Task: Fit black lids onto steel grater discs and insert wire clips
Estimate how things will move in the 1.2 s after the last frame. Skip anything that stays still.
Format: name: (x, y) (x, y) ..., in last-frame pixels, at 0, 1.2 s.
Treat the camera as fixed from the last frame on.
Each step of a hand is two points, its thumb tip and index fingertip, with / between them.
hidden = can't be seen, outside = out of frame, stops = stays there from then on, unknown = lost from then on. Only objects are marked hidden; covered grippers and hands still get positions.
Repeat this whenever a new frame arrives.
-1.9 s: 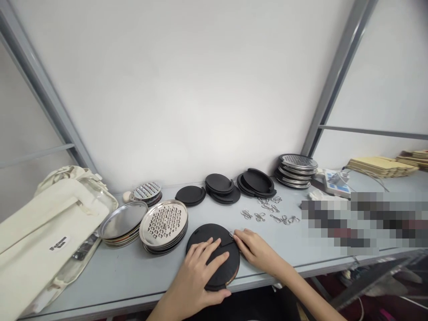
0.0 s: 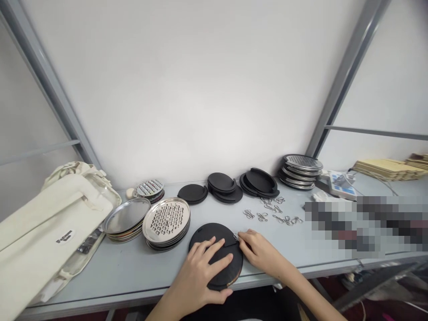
left hand: (221, 290)/(233, 257) (219, 281)/(231, 251)

